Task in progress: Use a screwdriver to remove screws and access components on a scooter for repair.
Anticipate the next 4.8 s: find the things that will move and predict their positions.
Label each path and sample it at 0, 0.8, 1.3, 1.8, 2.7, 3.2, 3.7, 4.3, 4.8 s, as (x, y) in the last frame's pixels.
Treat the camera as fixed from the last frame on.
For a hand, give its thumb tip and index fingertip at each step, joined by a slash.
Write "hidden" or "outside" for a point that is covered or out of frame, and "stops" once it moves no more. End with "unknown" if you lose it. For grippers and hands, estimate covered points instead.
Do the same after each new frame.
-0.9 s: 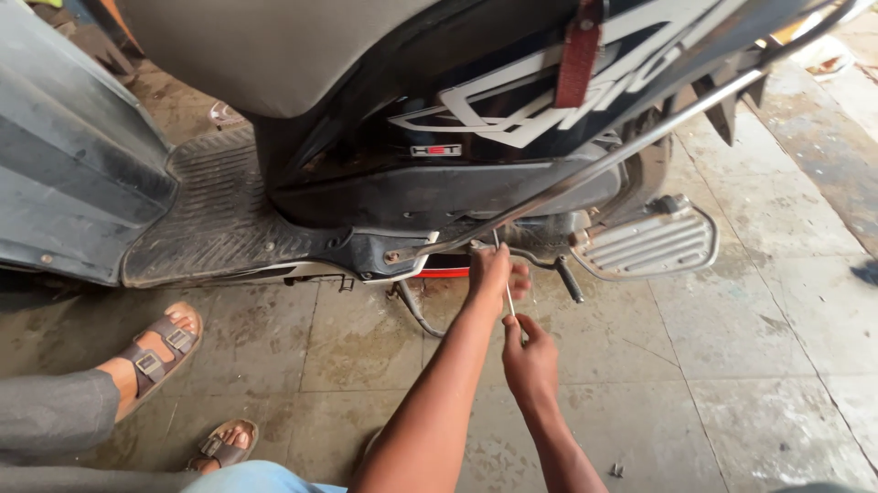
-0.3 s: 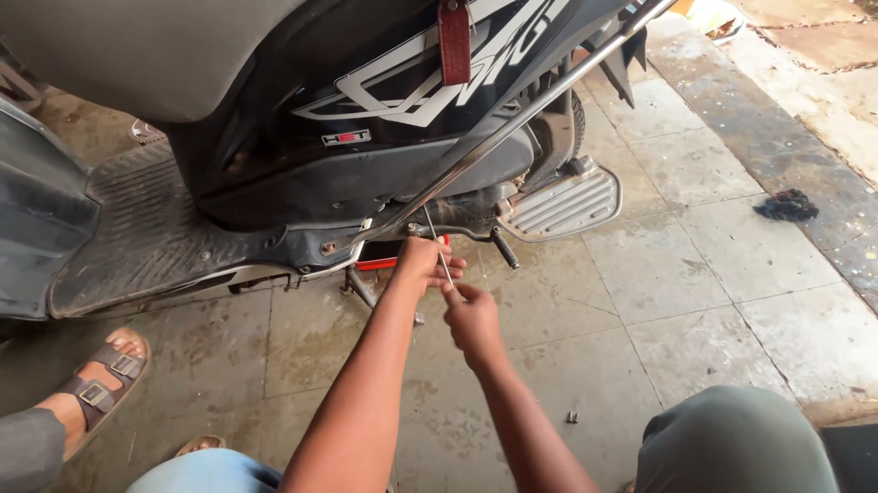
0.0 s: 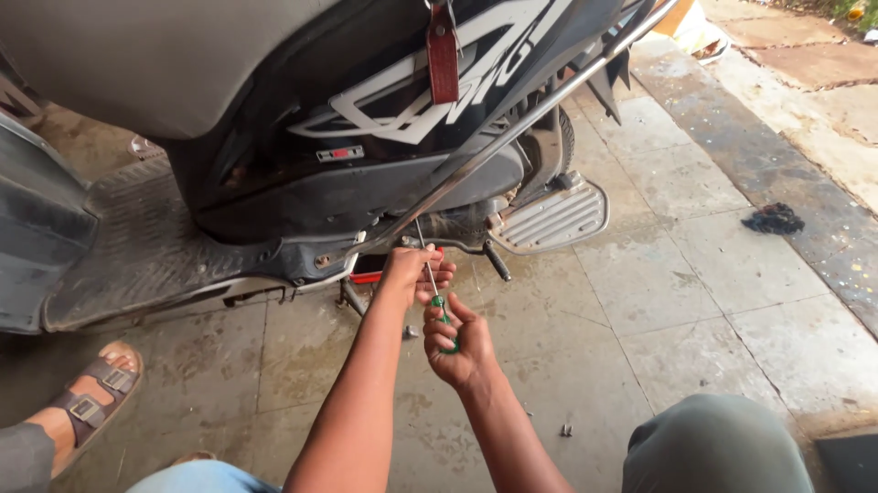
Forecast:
left hand: (432, 245)/(440, 253) (445, 257)/(451, 265) (443, 258)/(446, 269) (437, 255)/(444, 267) (437, 268)/(443, 281) (433, 272)/(438, 280) (437, 269)/(442, 275) (435, 276)/(441, 282) (439, 275)/(439, 286)
right hand: (452, 295)/(434, 298) (448, 298)/(459, 295) (446, 297)/(436, 298) (453, 295)/(424, 298) (427, 310)/(425, 328) (434, 306)/(444, 307) (460, 299)/(440, 306) (436, 305)/(428, 323) (435, 311)/(445, 312)

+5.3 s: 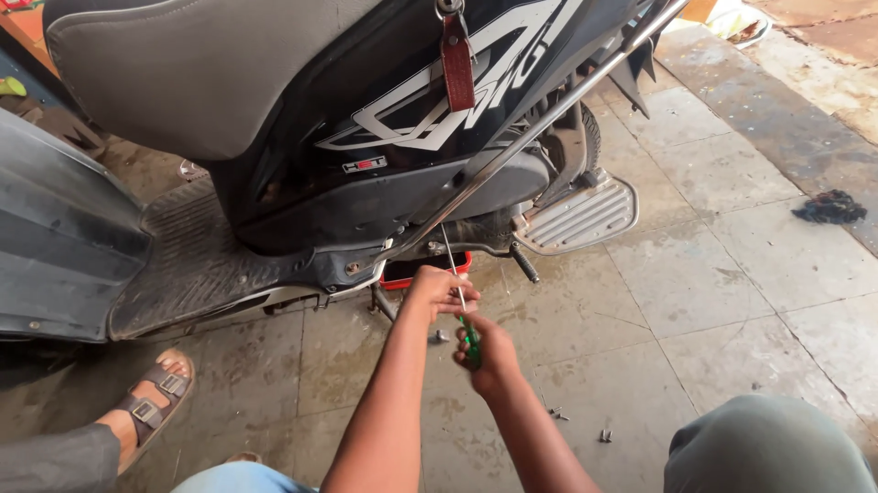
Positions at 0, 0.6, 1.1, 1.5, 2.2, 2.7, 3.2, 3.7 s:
left hand: (466, 279)/(468, 287) (432, 310)/(441, 330) (447, 350)/(470, 356) (458, 343)/(477, 371) (446, 340)/(484, 356) (453, 340)/(482, 351) (440, 352)/(478, 360) (446, 357)/(487, 363)
right hand: (464, 312)/(462, 318) (449, 311)/(452, 319) (460, 313)/(449, 326) (455, 315)/(459, 327) (453, 317)/(460, 322) (449, 321)/(459, 327) (453, 322)/(460, 327) (453, 329)/(468, 331)

